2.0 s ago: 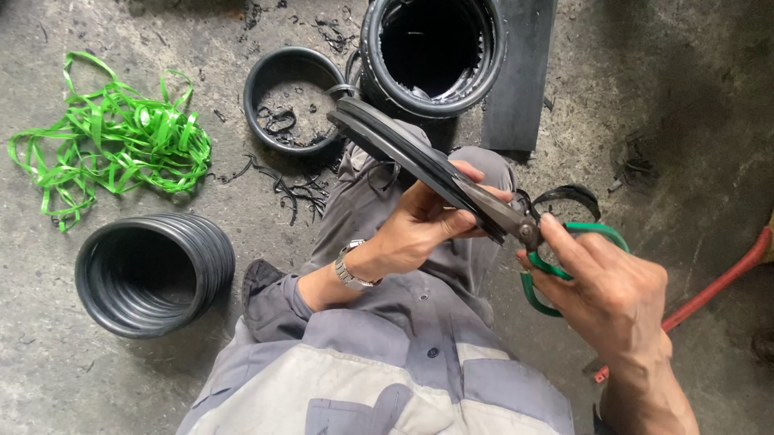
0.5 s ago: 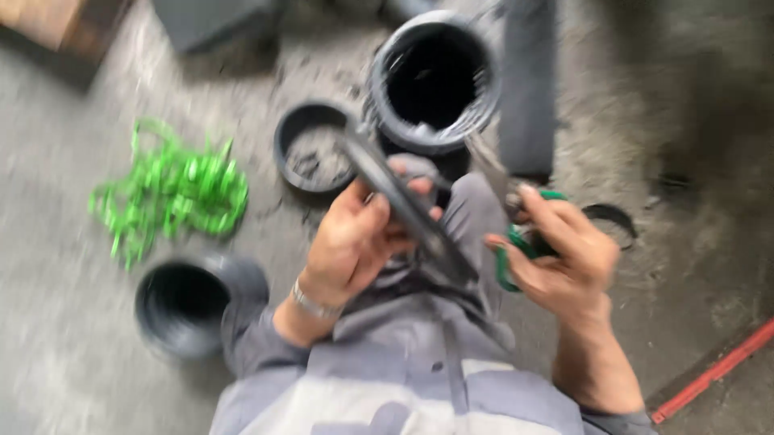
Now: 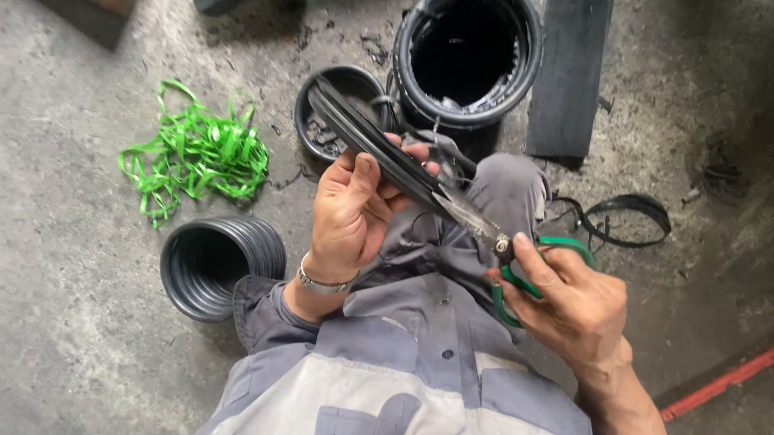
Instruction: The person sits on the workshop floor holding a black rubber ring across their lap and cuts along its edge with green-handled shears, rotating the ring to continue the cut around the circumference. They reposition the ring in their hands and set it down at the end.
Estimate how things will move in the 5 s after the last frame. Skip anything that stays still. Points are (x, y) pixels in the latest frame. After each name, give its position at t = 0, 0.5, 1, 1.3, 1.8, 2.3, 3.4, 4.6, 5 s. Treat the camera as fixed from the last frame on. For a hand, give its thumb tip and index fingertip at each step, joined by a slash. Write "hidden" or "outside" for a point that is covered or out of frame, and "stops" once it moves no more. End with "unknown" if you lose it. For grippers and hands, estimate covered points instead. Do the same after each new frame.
black rubber ring: (380, 147) (391, 160) (391, 160) (393, 159) (394, 159) (393, 161) (396, 151) (417, 166) (397, 154)
green-handled shears: (501, 245) (492, 246) (485, 240) (486, 240) (486, 239) (485, 239) (493, 237) (491, 216) (501, 238)
left hand: (361, 158)/(392, 139) (363, 152)/(389, 136) (372, 161)/(394, 147) (379, 166)/(399, 151) (394, 176)/(408, 157) (410, 192)/(421, 171) (393, 170)/(412, 150) (407, 179)/(416, 149) (371, 151)/(392, 137)
right hand: (497, 273)/(517, 234) (486, 275)/(505, 234) (482, 274)/(500, 231) (483, 276)/(500, 232) (484, 274)/(499, 230) (485, 276)/(497, 230) (489, 268)/(507, 225) (481, 251)/(503, 204) (493, 266)/(516, 222)

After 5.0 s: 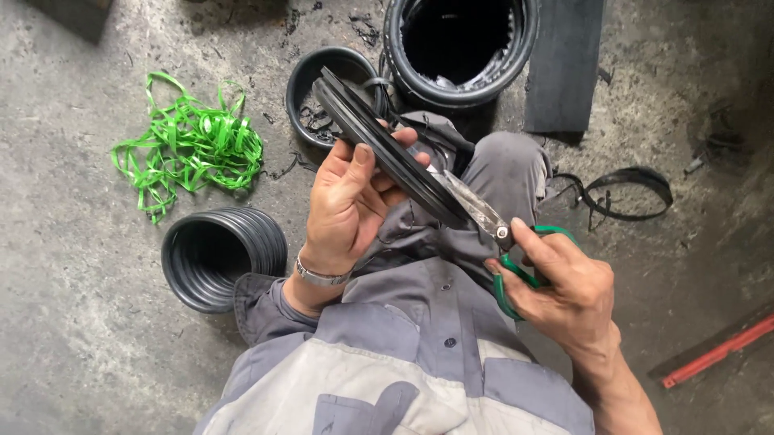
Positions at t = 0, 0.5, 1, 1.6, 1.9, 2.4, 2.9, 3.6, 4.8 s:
black rubber ring: (389, 150) (399, 152) (411, 155) (415, 155) (425, 164) (438, 172) (408, 151) (411, 152) (413, 158)
green-handled shears: (502, 233) (503, 237) (505, 229) (514, 242) (512, 236) (509, 219) (518, 235) (504, 235) (542, 221)
left hand: (361, 148)/(383, 132) (398, 170)/(413, 153) (428, 192)/(441, 172) (429, 191)/(439, 163) (449, 211)/(457, 190) (471, 243)/(484, 218) (385, 152)/(407, 135) (411, 172)/(424, 149) (377, 151)/(406, 134)
right hand: (494, 261)/(517, 217) (496, 269)/(515, 225) (501, 266)/(521, 216) (508, 275)/(529, 229) (505, 273)/(525, 225) (503, 256)/(523, 206) (507, 269)/(533, 224) (498, 271)/(519, 224) (513, 254)/(548, 207)

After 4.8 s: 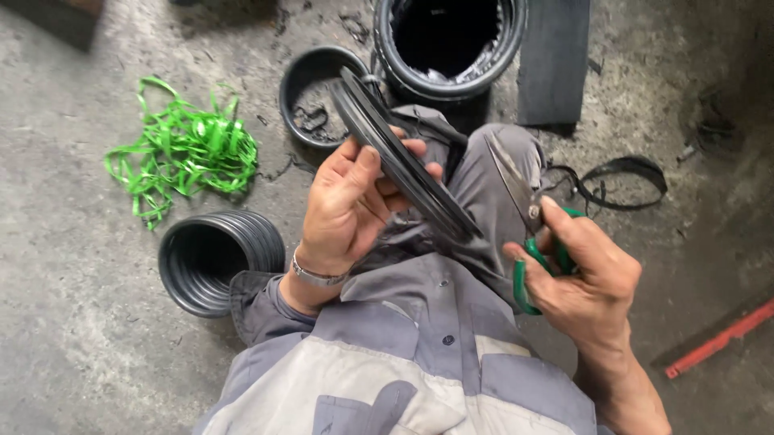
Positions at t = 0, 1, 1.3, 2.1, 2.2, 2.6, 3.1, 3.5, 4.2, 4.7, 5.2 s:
black rubber ring: (404, 157) (386, 145) (384, 147) (409, 164) (403, 169) (362, 136) (361, 159) (365, 159) (390, 161) (356, 141) (360, 138)
green-handled shears: (535, 215) (488, 228) (486, 228) (508, 205) (507, 206) (506, 231) (469, 229) (467, 230) (467, 223) (481, 227) (471, 222)
left hand: (368, 151)/(396, 134) (371, 156)/(392, 134) (376, 164)/(394, 141) (412, 196)/(415, 152) (378, 173)/(396, 151) (325, 133)/(351, 116) (272, 111)/(311, 103) (288, 117)/(327, 109) (360, 158)/(383, 141) (330, 148)/(351, 116) (343, 150)/(364, 126)
right hand: (507, 250)/(540, 201) (484, 265)/(501, 216) (483, 265)/(498, 217) (489, 243)/(517, 195) (489, 243)/(517, 196) (496, 264)/(519, 220) (464, 260)/(482, 213) (464, 261)/(480, 216) (466, 254)/(483, 208) (471, 256)/(496, 212) (467, 255)/(484, 210)

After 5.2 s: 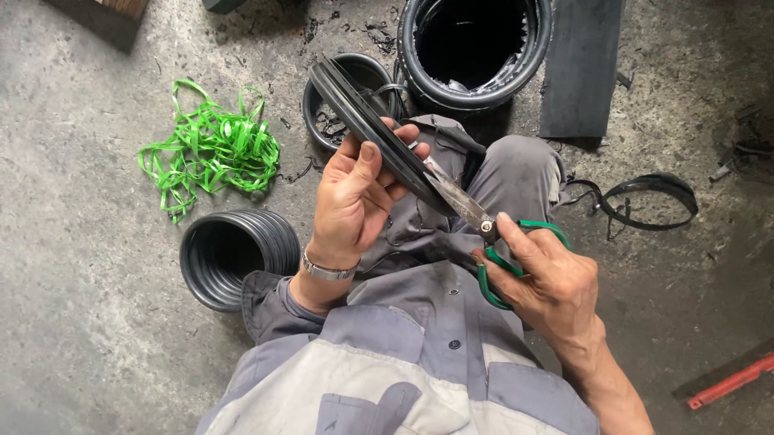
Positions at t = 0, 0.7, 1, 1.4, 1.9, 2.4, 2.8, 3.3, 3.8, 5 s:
black rubber ring: (381, 137) (385, 141) (384, 142) (413, 149) (395, 147) (394, 143) (394, 143) (398, 147) (421, 169) (396, 146)
green-handled shears: (486, 226) (483, 229) (482, 231) (491, 219) (509, 233) (493, 231) (492, 233) (490, 231) (503, 218) (497, 233)
left hand: (364, 147)/(386, 125) (380, 162)/(396, 138) (386, 169)/(400, 144) (443, 208)/(450, 197) (375, 152)/(405, 139) (384, 157)/(413, 143) (394, 167)/(418, 152) (418, 185)/(437, 170) (456, 222)/(461, 184) (387, 156)/(404, 132)
right hand: (480, 259)/(500, 214) (479, 262)/(496, 217) (478, 264)/(494, 218) (486, 253)/(506, 206) (496, 262)/(523, 219) (486, 264)/(506, 220) (486, 265)/(505, 220) (487, 266)/(504, 220) (498, 254)/(517, 204) (491, 265)/(511, 220)

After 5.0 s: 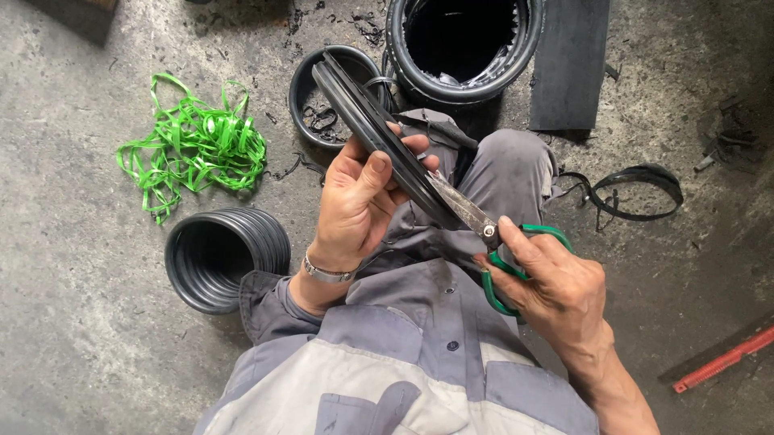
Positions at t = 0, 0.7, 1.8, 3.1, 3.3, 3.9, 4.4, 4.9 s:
black rubber ring: (386, 144) (407, 151) (383, 145) (396, 150) (413, 158) (395, 146) stops
green-handled shears: (489, 231) (488, 214) (490, 231) (488, 224) (498, 209) (514, 229) (500, 231) (497, 230)
left hand: (377, 154)/(393, 129) (439, 208)/(447, 181) (394, 175)/(407, 148) (444, 214)/(454, 197) (471, 248)/(477, 216) (364, 139)/(381, 116) (380, 144)/(393, 122) (397, 160)/(405, 133)
right hand: (483, 263)/(503, 218) (480, 251)/(500, 202) (484, 262)/(503, 216) (483, 258)/(500, 209) (493, 253)/(509, 201) (497, 261)/(527, 214) (491, 265)/(514, 218) (491, 263)/(510, 216)

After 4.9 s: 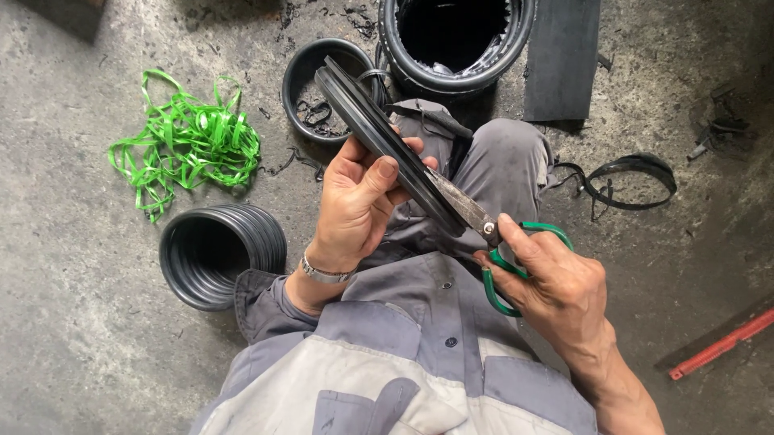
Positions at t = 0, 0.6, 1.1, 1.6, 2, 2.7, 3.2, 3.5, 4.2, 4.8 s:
black rubber ring: (389, 146) (406, 154) (403, 152) (405, 148) (397, 158) (395, 148) (388, 148) (408, 157) (375, 151) (388, 151)
green-handled shears: (489, 228) (488, 220) (488, 219) (489, 221) (489, 232) (480, 229) (475, 231) (484, 210) (529, 216) (494, 225)
left hand: (386, 160)/(394, 132) (426, 197)/(427, 171) (440, 208)/(440, 182) (436, 210)/(440, 184) (367, 160)/(391, 139) (378, 169)/(395, 145) (389, 183)/(402, 161) (445, 236)/(455, 222) (379, 170)/(386, 126) (374, 160)/(397, 142)
right hand: (483, 261)/(501, 215) (484, 258)/(502, 207) (485, 258)/(501, 208) (482, 259)/(501, 210) (480, 262)/(501, 214) (478, 265)/(495, 216) (473, 266)/(489, 215) (477, 249)/(492, 201) (510, 247)/(535, 202) (491, 257)/(507, 210)

